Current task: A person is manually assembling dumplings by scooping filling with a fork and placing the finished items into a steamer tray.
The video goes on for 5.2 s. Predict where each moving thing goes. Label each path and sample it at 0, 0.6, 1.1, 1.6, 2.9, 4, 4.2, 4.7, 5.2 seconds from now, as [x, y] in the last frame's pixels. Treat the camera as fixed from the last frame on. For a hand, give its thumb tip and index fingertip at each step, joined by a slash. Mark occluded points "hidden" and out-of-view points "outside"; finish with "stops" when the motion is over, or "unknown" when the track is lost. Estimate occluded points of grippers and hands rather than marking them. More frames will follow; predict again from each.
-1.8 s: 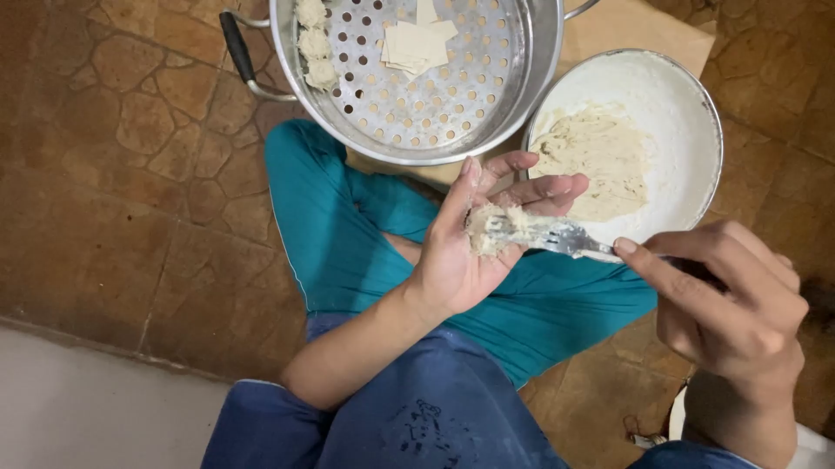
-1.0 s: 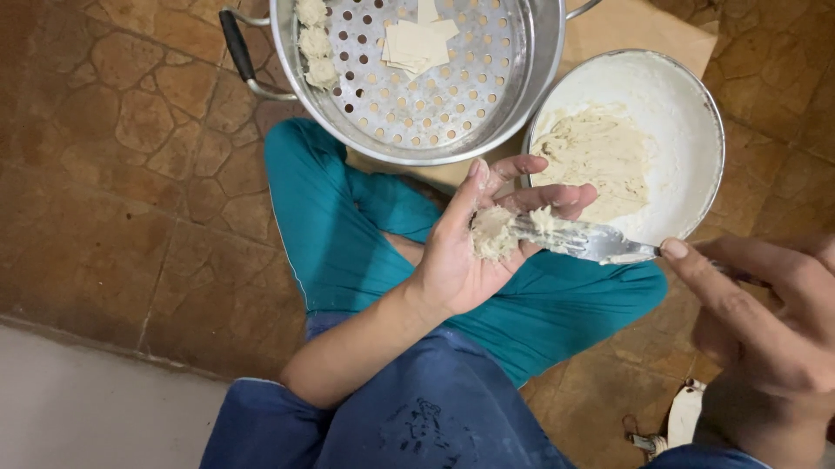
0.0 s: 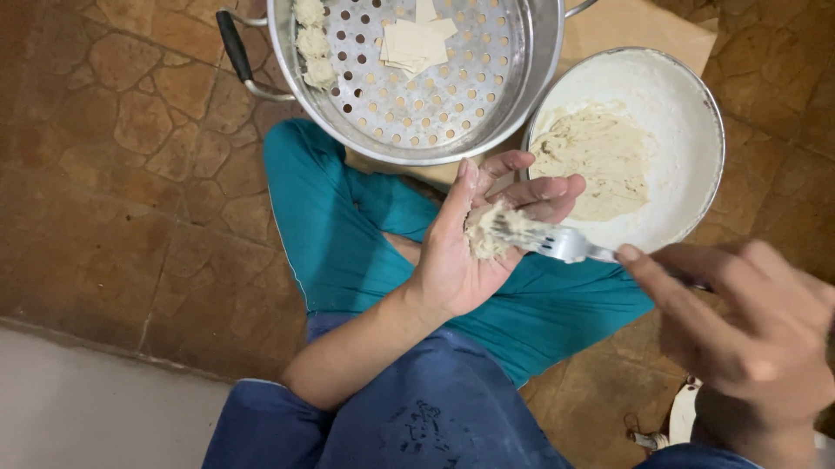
metal fork: [596, 253] [597, 262] [622, 250] [609, 267] [606, 265] [597, 263] [610, 264] [629, 271] [595, 266]
left hand: [466, 163]/[525, 158] [464, 164]/[529, 163] [466, 162]/[528, 159] [456, 161]/[516, 155] [454, 161]/[519, 160] [449, 164]/[513, 159] [450, 167]/[516, 160] [432, 163]/[503, 148] [431, 165]/[511, 151]
right hand: [675, 257]/[632, 249] [674, 266]/[634, 262] [704, 279]/[655, 250] [685, 289]/[642, 268] [669, 270]/[641, 261] [670, 279]/[630, 262] [679, 273]/[642, 264] [690, 291]/[662, 269] [662, 282]/[622, 267]

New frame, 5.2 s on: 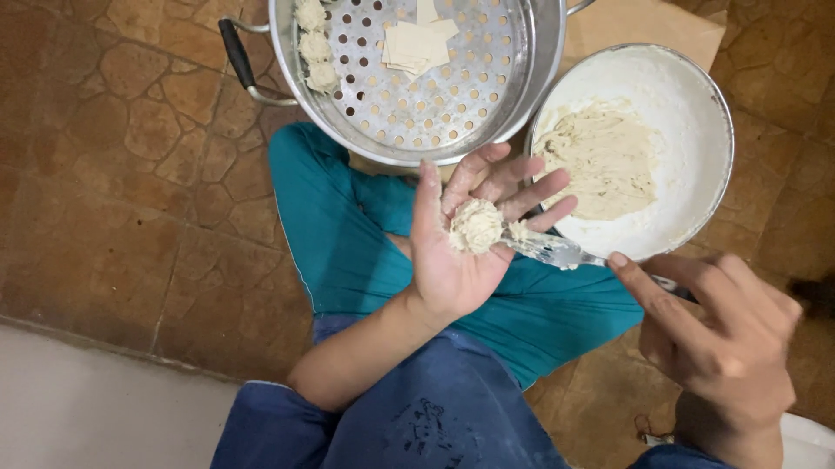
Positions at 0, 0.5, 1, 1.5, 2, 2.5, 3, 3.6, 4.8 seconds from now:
metal fork: [594, 261] [565, 269] [570, 273] [564, 273] [568, 280] [557, 276] [556, 274] [563, 285] [574, 278]
left hand: [424, 163]/[503, 147] [426, 165]/[509, 159] [423, 159]/[498, 154] [417, 160]/[496, 156] [415, 160]/[493, 159] [414, 159]/[494, 156] [410, 161]/[491, 158] [411, 157]/[486, 156] [414, 157]/[474, 144]
right hand: [663, 275]/[620, 261] [621, 284]/[589, 270] [638, 291]/[595, 274] [619, 287]/[586, 276] [624, 299]/[594, 282] [613, 284]/[578, 275] [615, 297]/[576, 274] [616, 294]/[586, 286] [632, 291]/[606, 287]

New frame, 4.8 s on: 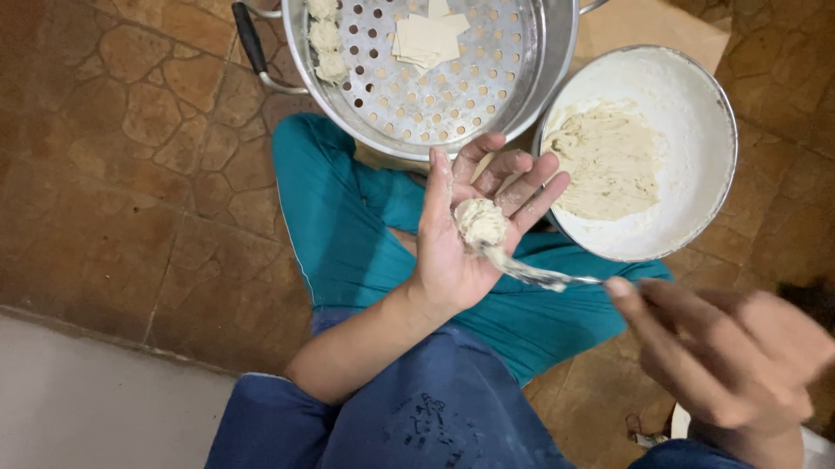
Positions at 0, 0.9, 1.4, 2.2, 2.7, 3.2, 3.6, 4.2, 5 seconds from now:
metal fork: [584, 280] [610, 262] [603, 266] [605, 272] [615, 268] [591, 269] [585, 269] [620, 241] [645, 205]
round filled dumpling: [479, 223] [470, 223] [477, 231] [480, 224] [489, 232] [488, 225] [487, 230] [489, 237] [491, 213]
left hand: [430, 151]/[493, 141] [431, 148]/[490, 131] [455, 161]/[508, 127] [467, 157]/[521, 127] [478, 181]/[534, 129] [471, 165]/[524, 134] [469, 169]/[520, 142] [486, 181]/[532, 150] [471, 153]/[532, 130]
right hand: [642, 295]/[617, 290] [690, 287]/[646, 262] [663, 262]/[634, 266] [667, 289]/[631, 272] [667, 282]/[638, 267] [658, 286]/[621, 271] [659, 288]/[625, 270] [690, 248]/[643, 238] [665, 239]/[657, 210]

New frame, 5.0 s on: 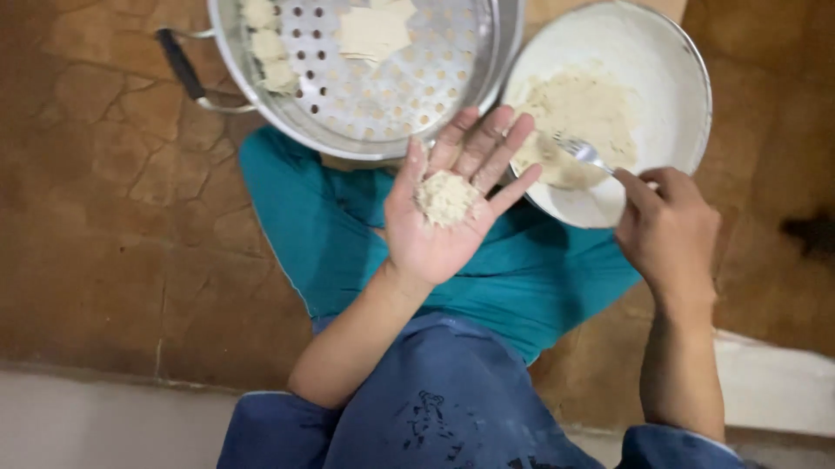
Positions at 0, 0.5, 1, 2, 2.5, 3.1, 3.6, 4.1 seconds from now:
metal fork: [608, 168] [595, 183] [576, 181] stops
round filled dumpling: [446, 199] [468, 195] [444, 198] [423, 107] [307, 71] [280, 87] [275, 94] [275, 94]
left hand: [416, 142]/[471, 111] [421, 133]/[495, 113] [421, 133]/[492, 99] [361, 148]/[390, 124] [355, 137]/[377, 125] [363, 134]/[392, 120] stops
right hand: [634, 200]/[622, 171] [607, 192]/[602, 174] [453, 223]/[461, 140] [467, 147]/[456, 52] [365, 109]/[317, 41] [340, 110]/[293, 60] [349, 95]/[323, 56] [338, 99]/[306, 63]

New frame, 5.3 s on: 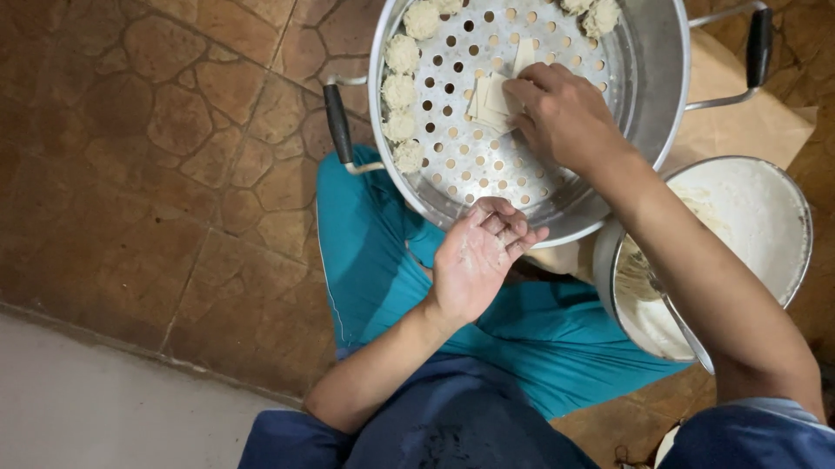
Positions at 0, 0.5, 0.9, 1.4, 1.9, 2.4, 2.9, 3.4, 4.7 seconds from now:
metal fork: [678, 319] [678, 319] [678, 319] [678, 319] [678, 319] [678, 319] [643, 352] [653, 344] [736, 335]
square dumpling wrapper: [505, 95] [510, 92] [523, 80] [503, 283] [536, 324] [542, 322] [517, 305] [526, 296] [581, 285]
left hand: [475, 216]/[503, 209] [477, 221]/[505, 212] [474, 215]/[507, 202] [448, 215]/[523, 194] [525, 281]/[563, 248] [543, 284]/[571, 255] [493, 254]/[543, 243] [505, 245]/[558, 237] [568, 237]/[620, 222]
right hand: [523, 118]/[512, 85] [533, 111]/[521, 99] [546, 89]/[544, 84] [526, 298]/[525, 294] [566, 352]/[553, 339] [578, 370]/[572, 349] [609, 340]/[604, 317] [620, 332]/[614, 304] [690, 298]/[694, 307]

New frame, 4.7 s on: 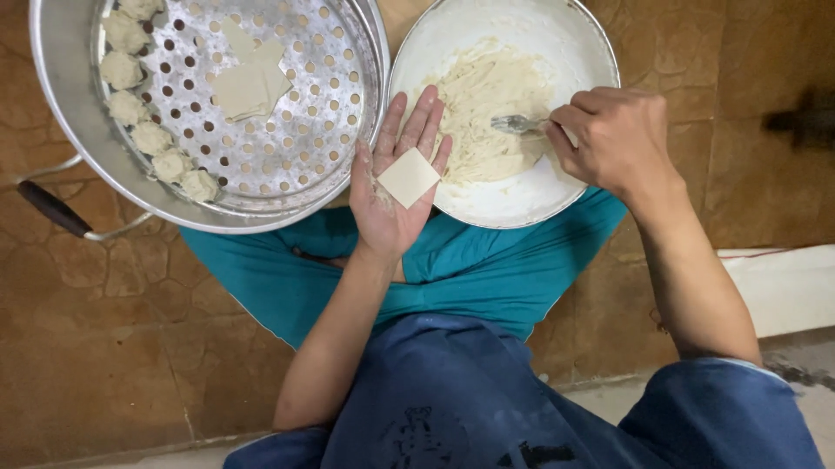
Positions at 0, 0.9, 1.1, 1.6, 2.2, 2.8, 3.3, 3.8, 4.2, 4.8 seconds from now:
metal fork: [547, 125] [515, 178] [503, 177] [527, 170] [527, 189] [560, 171] [556, 161] [586, 130] [561, 131] [517, 142]
square dumpling wrapper: [408, 177] [424, 180] [442, 185] [464, 175] [469, 221] [470, 196] [460, 178] [432, 141] stops
left hand: [363, 143]/[406, 96] [371, 127]/[429, 91] [387, 124]/[456, 94] [436, 171]/[454, 156] [453, 211]/[476, 214] [445, 182]/[470, 184] [443, 171]/[470, 156] [411, 139]/[437, 118] [414, 138]/[434, 113] [408, 137]/[430, 113]
right hand: [557, 115]/[567, 121] [540, 169]/[523, 173] [537, 170]/[510, 169] [559, 162]/[528, 166] [573, 185]/[526, 177] [607, 160]/[571, 152] [602, 155]/[567, 142] [624, 148]/[606, 136] [593, 134]/[593, 141] [540, 138]/[543, 141]

